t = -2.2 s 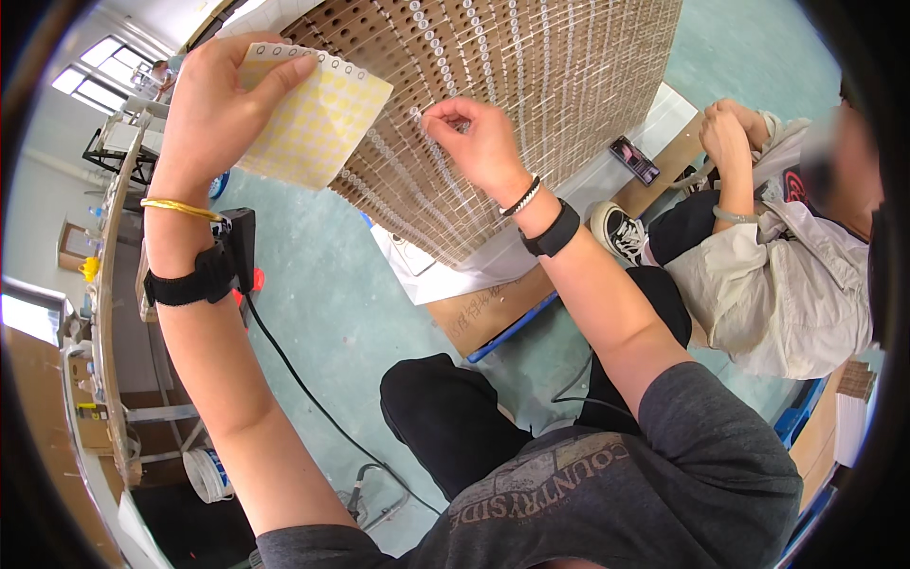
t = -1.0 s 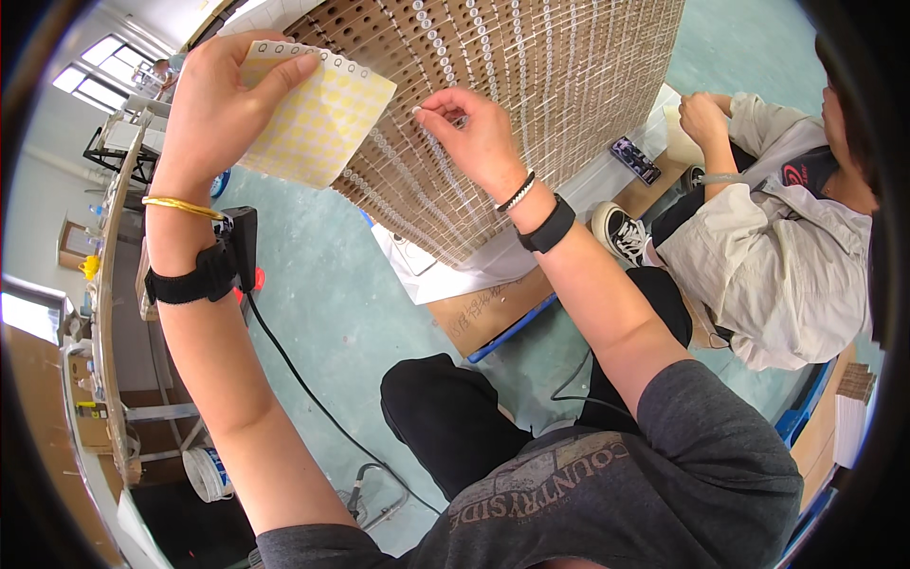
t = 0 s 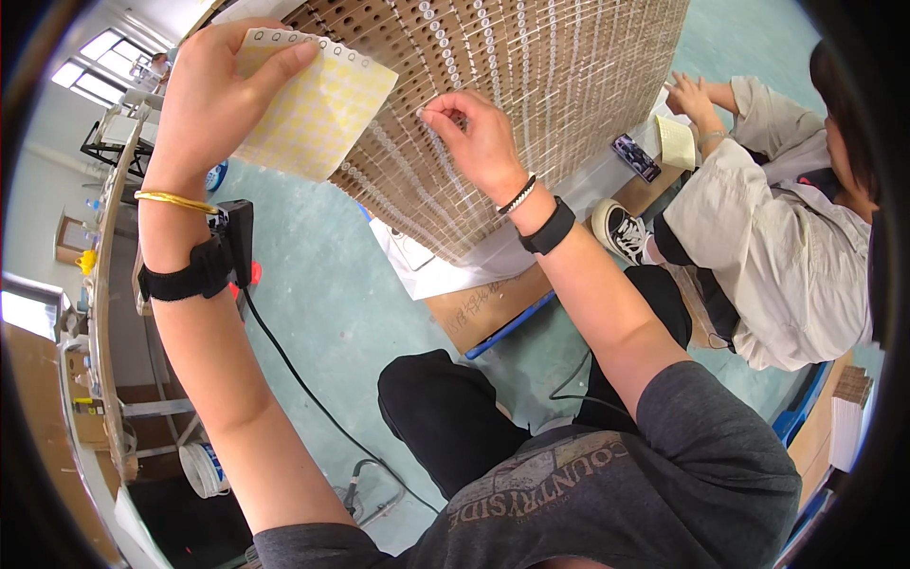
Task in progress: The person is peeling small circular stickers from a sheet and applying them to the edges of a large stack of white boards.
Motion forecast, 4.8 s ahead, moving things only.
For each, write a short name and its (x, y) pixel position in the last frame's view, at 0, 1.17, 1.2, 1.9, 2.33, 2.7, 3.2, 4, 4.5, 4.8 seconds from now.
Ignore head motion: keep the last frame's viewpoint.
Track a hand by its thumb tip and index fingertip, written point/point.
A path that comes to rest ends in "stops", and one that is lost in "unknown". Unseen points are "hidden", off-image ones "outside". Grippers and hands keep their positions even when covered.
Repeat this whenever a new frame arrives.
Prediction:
small round white sticker: (421, 114) (425, 118) (425, 118) (424, 118) (427, 131) (426, 124) (427, 123) (427, 123) (429, 132) (428, 131)
right hand: (428, 119)/(434, 110) (431, 122)/(438, 117) (430, 122)/(438, 117) (433, 122)/(437, 121) (438, 133)/(442, 131) (438, 127)/(442, 125) (437, 128)/(439, 125) (434, 126)/(438, 122) (439, 135)/(446, 133) (436, 133)/(442, 130)

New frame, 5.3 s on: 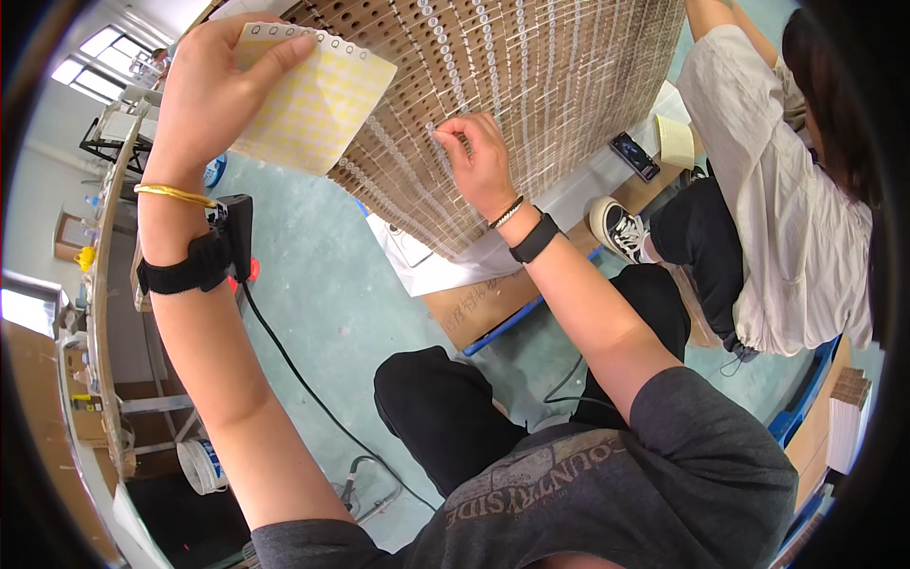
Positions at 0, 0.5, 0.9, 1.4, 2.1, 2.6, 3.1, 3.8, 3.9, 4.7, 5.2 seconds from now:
yellow checked sticker sheet: (310, 100) (311, 99) (309, 100) (308, 98) (309, 98) (321, 95) (301, 133) (303, 110) (308, 103) stops
small round white sticker: (432, 134) (430, 127) (431, 126) (431, 126) (437, 181) (502, 290) (500, 292) (505, 317) stops
left hand: (308, 40)/(283, 38) (307, 40)/(283, 38) (310, 38)/(282, 38) (308, 41)/(284, 35) (309, 40)/(284, 41) (306, 39)/(283, 40) (316, 21)/(285, 21) (302, 35)/(282, 32) stops
right hand: (439, 134)/(446, 134) (437, 130)/(441, 127) (439, 132)/(442, 129) (438, 131)/(441, 127) (445, 186)/(447, 180) (494, 309)/(499, 307) (506, 306)/(505, 309) (464, 199)/(465, 198) (462, 167)/(462, 161) (434, 127)/(441, 125) (444, 137)/(449, 138)

